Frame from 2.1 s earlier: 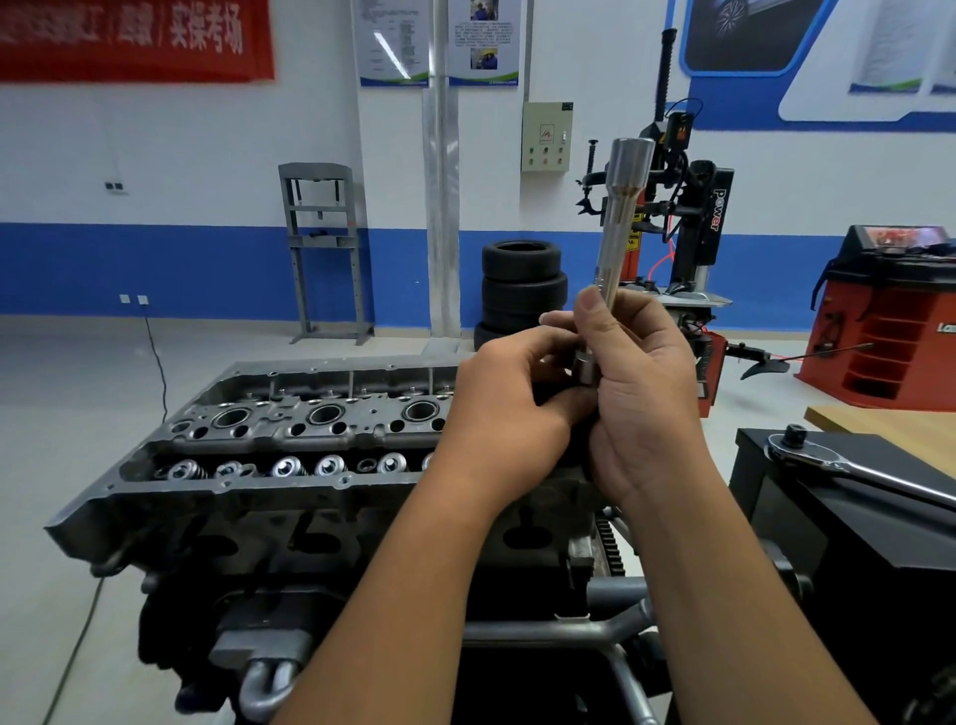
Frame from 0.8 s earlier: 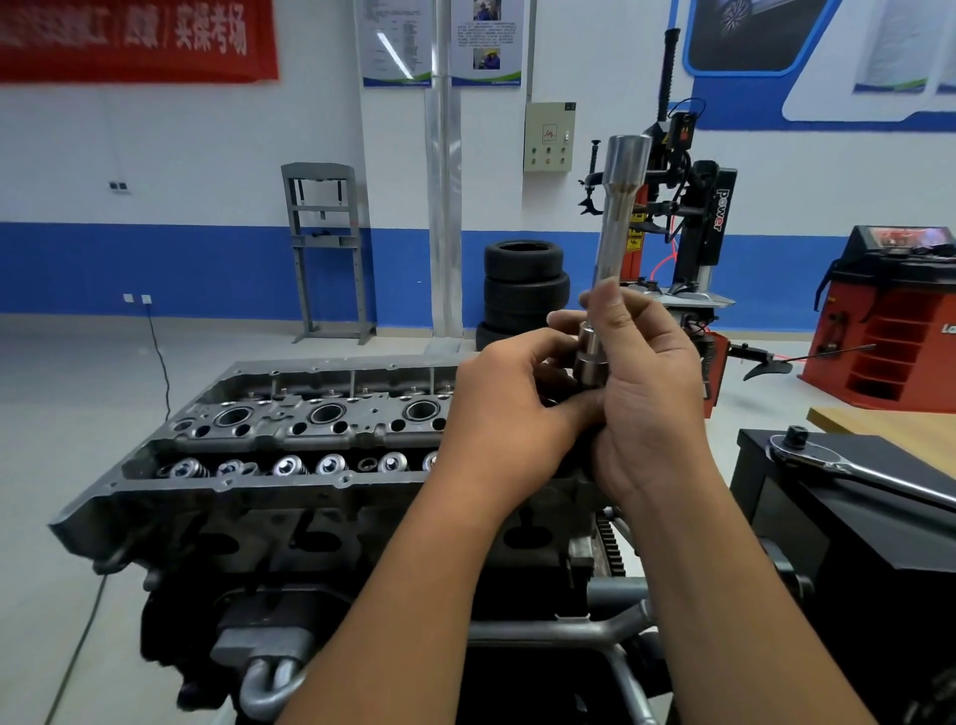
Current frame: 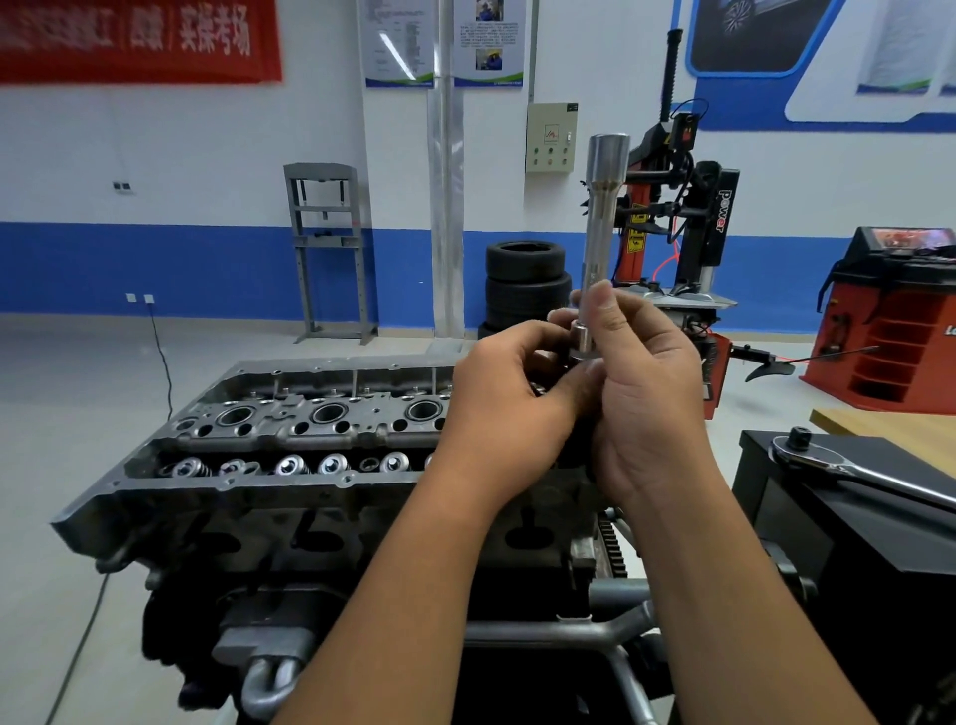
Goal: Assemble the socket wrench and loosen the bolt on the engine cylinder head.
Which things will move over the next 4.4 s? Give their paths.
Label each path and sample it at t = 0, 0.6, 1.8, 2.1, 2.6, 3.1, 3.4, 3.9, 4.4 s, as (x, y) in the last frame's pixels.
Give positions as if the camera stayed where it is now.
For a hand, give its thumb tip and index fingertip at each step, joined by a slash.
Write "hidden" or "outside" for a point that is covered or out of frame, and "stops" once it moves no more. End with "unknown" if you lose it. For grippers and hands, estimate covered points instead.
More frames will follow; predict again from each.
left hand: (596, 367)/(596, 346) (587, 352)/(601, 336) (582, 348)/(581, 331) (587, 349)/(583, 335) (592, 359)/(591, 336) (583, 360)/(597, 334) (585, 354)/(592, 333) (583, 360)/(593, 338) (591, 369)/(589, 343)

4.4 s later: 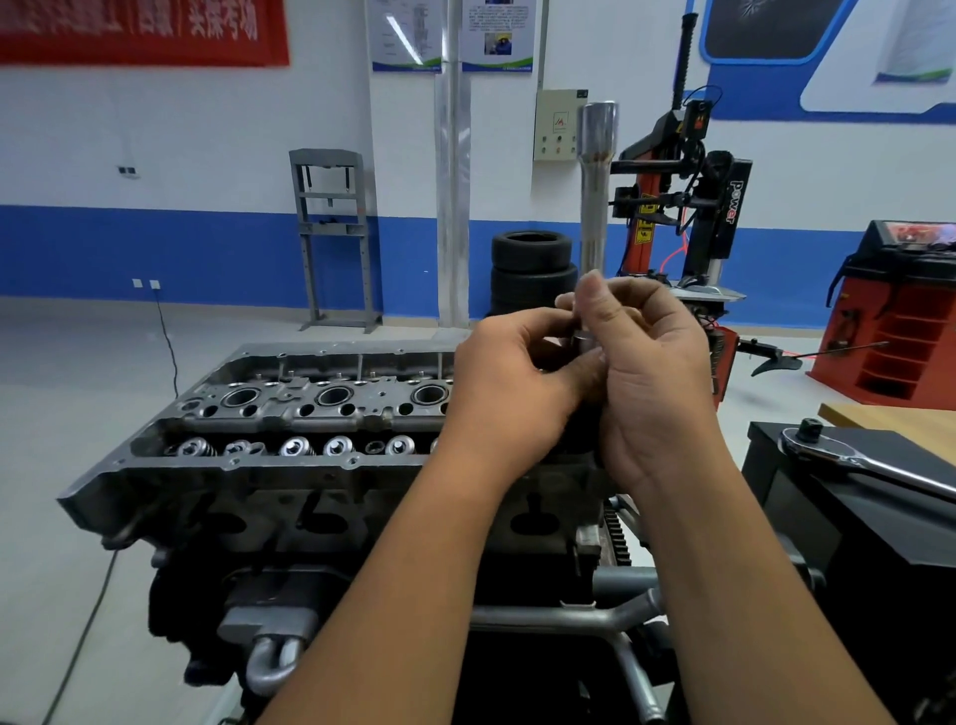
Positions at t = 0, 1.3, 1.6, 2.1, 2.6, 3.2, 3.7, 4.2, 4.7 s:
chrome extension bar with socket: (593, 233) (626, 232) (624, 232) (612, 232) (593, 232) (592, 237) (605, 237) (582, 238) (607, 235)
left hand: (601, 354)/(600, 327) (614, 382)/(597, 357) (600, 373)/(610, 358) (607, 371)/(601, 355) (603, 377)/(597, 357) (610, 340)/(621, 340) (589, 354)/(614, 335) (581, 357)/(605, 344) (593, 366)/(614, 330)
right hand: (583, 278)/(581, 297) (599, 268)/(585, 294) (623, 262)/(580, 299) (606, 262)/(592, 292) (588, 279)/(584, 297) (589, 275)/(588, 299) (579, 268)/(575, 292) (577, 262)/(568, 304) (617, 260)/(584, 300)

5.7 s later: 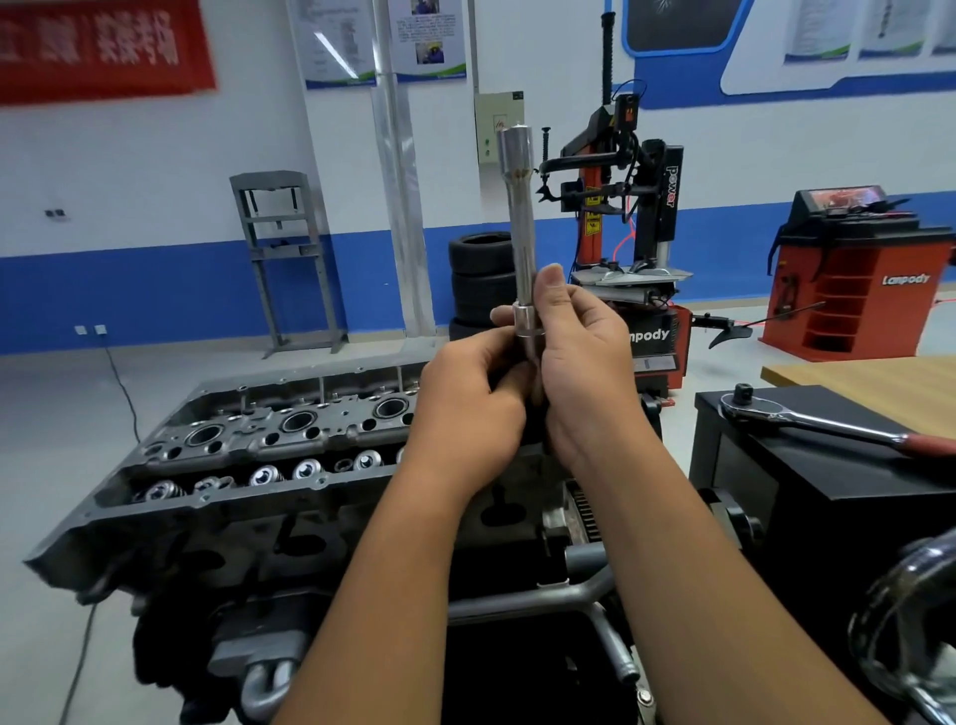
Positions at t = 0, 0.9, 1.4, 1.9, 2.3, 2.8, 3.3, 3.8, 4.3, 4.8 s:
left hand: (529, 366)/(559, 340) (527, 368)/(550, 353) (532, 362)/(551, 347) (545, 365)/(552, 344) (541, 373)/(551, 343) (554, 366)/(548, 335) (548, 373)/(552, 326) (543, 365)/(532, 299) (546, 366)/(551, 335) (556, 373)/(552, 353)
right hand: (542, 263)/(515, 304) (542, 271)/(502, 311) (538, 278)/(498, 312) (538, 273)/(513, 304) (535, 272)/(510, 306) (527, 279)/(514, 306) (528, 279)/(502, 312) (547, 271)/(509, 303) (534, 275)/(517, 301) (525, 285)/(515, 303)

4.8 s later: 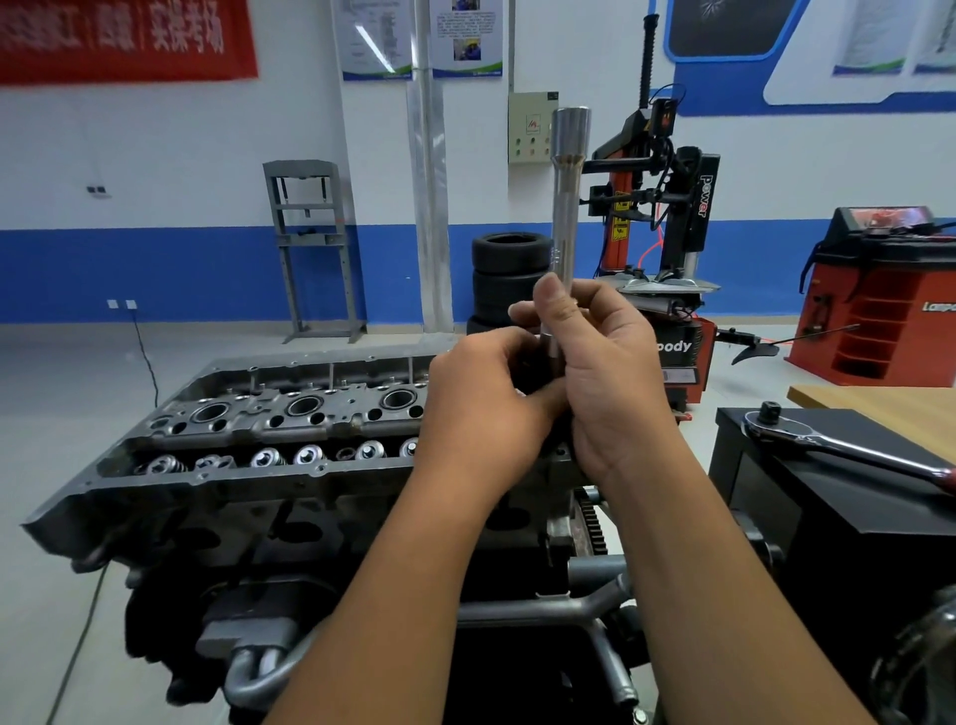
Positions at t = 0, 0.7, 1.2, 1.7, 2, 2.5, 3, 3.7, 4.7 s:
left hand: (572, 374)/(569, 353) (566, 376)/(569, 355) (581, 375)/(572, 365) (561, 339)/(567, 325) (549, 338)/(567, 322) (552, 348)/(561, 328) (555, 333)/(578, 316) (554, 353)/(570, 324) (562, 353)/(583, 327)
right hand: (546, 278)/(534, 297) (557, 267)/(528, 300) (542, 278)/(540, 291) (531, 272)/(544, 291) (540, 253)/(526, 280) (544, 249)/(542, 287) (552, 253)/(534, 285) (533, 254)/(538, 275) (578, 244)/(540, 284)

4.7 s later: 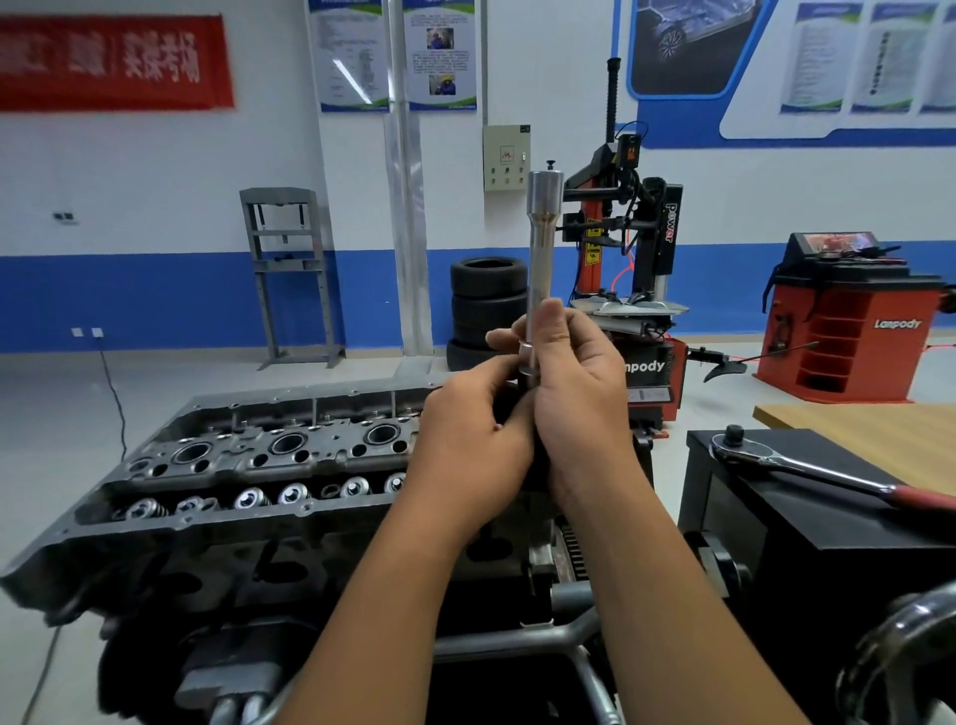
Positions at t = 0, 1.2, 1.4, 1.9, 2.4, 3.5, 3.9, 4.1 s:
chrome extension bar with socket: (538, 288) (527, 288) (512, 291) (523, 288) (524, 288) stops
left hand: (538, 387)/(557, 363) (527, 390)/(540, 370) (517, 373)/(547, 359) (526, 373)/(538, 361) (526, 376)/(540, 360) (529, 392)/(549, 367) stops
right hand: (549, 290)/(516, 325) (512, 308)/(512, 329) (537, 299)/(495, 330) (520, 305)/(501, 322) (501, 319)/(512, 329) (525, 304)/(500, 332) (523, 302)/(514, 326) (534, 301)/(513, 327)

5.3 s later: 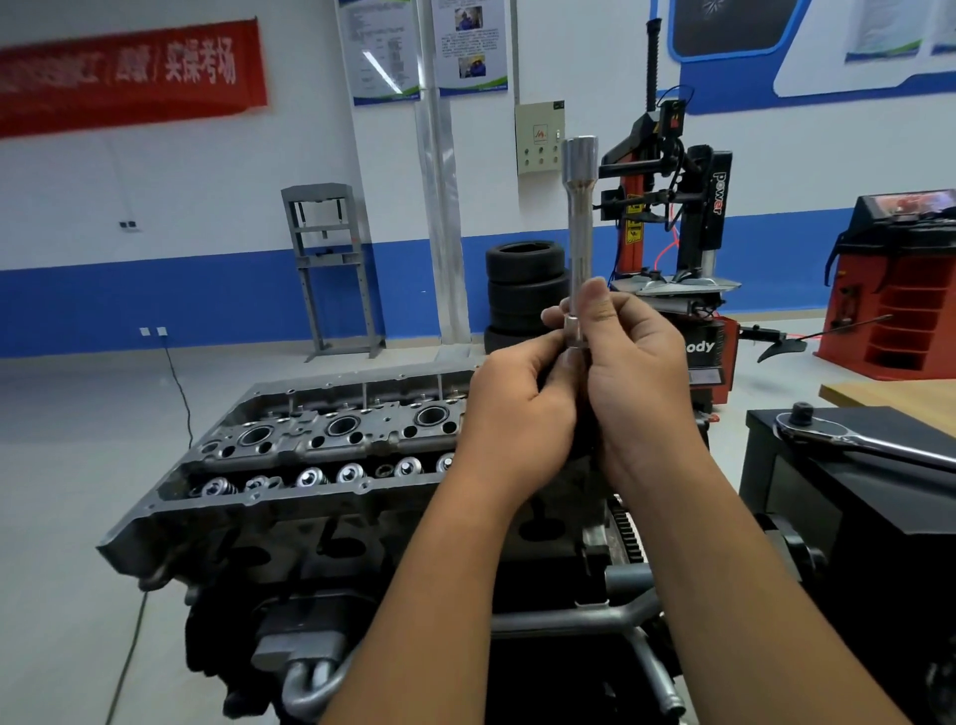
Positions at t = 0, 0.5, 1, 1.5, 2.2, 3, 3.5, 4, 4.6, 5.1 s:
chrome extension bar with socket: (580, 262) (564, 263) (554, 265) (580, 260) (573, 261) (588, 258) (584, 259) (572, 260) stops
left hand: (574, 348)/(604, 341) (582, 379)/(599, 346) (592, 383)/(586, 357) (590, 386)/(588, 370) (583, 382)/(591, 372) (597, 386)/(598, 374) (594, 382)/(599, 376) (582, 377)/(601, 367) (595, 383)/(594, 371) (588, 382)/(590, 371)
right hand: (588, 277)/(560, 311) (576, 279)/(553, 311) (556, 275)/(555, 301) (563, 277)/(570, 298) (583, 283)/(559, 314) (574, 281)/(568, 315) (573, 289)/(568, 312) (580, 282)/(557, 319) (565, 290)/(570, 310) (563, 298)/(569, 311)

